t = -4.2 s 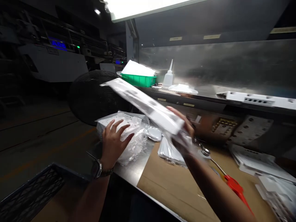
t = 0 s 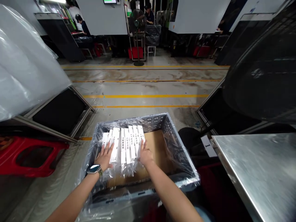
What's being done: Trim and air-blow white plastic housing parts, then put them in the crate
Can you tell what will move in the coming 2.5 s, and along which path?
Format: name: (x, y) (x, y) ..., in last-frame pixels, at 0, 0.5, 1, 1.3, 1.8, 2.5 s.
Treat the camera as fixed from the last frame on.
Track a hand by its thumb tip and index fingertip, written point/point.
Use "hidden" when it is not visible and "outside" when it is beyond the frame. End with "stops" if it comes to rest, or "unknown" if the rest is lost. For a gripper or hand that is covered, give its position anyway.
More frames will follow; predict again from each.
left hand: (110, 168)/(114, 145) (118, 163)/(126, 148) (114, 167)/(117, 150) (114, 163)/(116, 147) (110, 171)/(121, 153) (120, 140)/(118, 133)
right hand: (139, 162)/(140, 141) (139, 159)/(133, 145) (137, 164)/(129, 149) (140, 162)/(130, 148) (138, 164)/(130, 149) (126, 173)/(122, 154)

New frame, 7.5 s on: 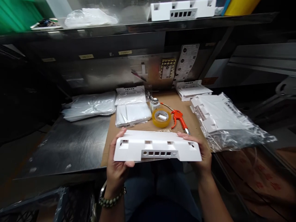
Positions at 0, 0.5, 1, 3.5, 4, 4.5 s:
white plastic housing: (157, 147) (151, 155) (143, 148) (112, 151) (118, 139) (123, 135)
small white trimming tool: hidden hidden hidden hidden (154, 101) (117, 160)
left hand: (132, 162)/(122, 132) (98, 148)/(120, 142) (100, 170)/(113, 142) (86, 157)/(90, 143) (98, 143)/(104, 133) (112, 138)/(115, 121)
right hand: (182, 146)/(184, 139) (187, 162)/(181, 155) (191, 154)/(181, 144) (159, 113)/(160, 112) (156, 99)/(155, 100) (121, 159)/(117, 156)

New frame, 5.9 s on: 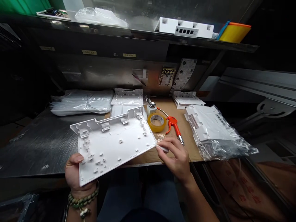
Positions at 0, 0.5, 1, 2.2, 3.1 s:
white plastic housing: (115, 144) (121, 161) (129, 155) (132, 143) (112, 138)
small white trimming tool: (161, 148) (165, 124) (168, 124) (149, 115) hidden
left hand: (82, 152)/(83, 130) (84, 177)/(97, 138) (94, 172)/(114, 135) (129, 150)/(116, 121) (65, 136)/(94, 119)
right hand: (159, 146)/(158, 144) (166, 123)/(163, 121) (168, 124)/(167, 122) (155, 117)/(154, 114) (170, 123)/(172, 122)

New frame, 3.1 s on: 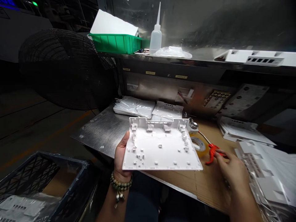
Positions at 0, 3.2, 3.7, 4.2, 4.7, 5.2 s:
white plastic housing: (160, 146) (164, 175) (224, 183) (233, 187) (227, 186) (223, 185)
orange air blow gun: (214, 152) (255, 161) stops
left hand: (129, 131)/(150, 124) (157, 160)/(158, 158) (170, 137)/(169, 135) (167, 135)/(166, 129) (168, 129)/(165, 126) (169, 131)/(167, 128)
right hand: (214, 153)/(215, 152) (231, 174)/(212, 164) (275, 213)/(254, 197) (286, 220)/(264, 202) (271, 213)/(252, 199) (262, 208)/(246, 198)

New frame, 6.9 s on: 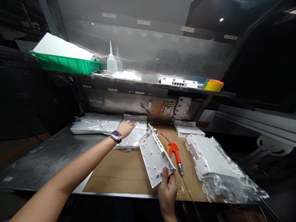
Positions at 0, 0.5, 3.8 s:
white plastic housing: (156, 155) (156, 152) (228, 141)
right hand: (165, 169)/(163, 166) (164, 168)/(161, 165) outside

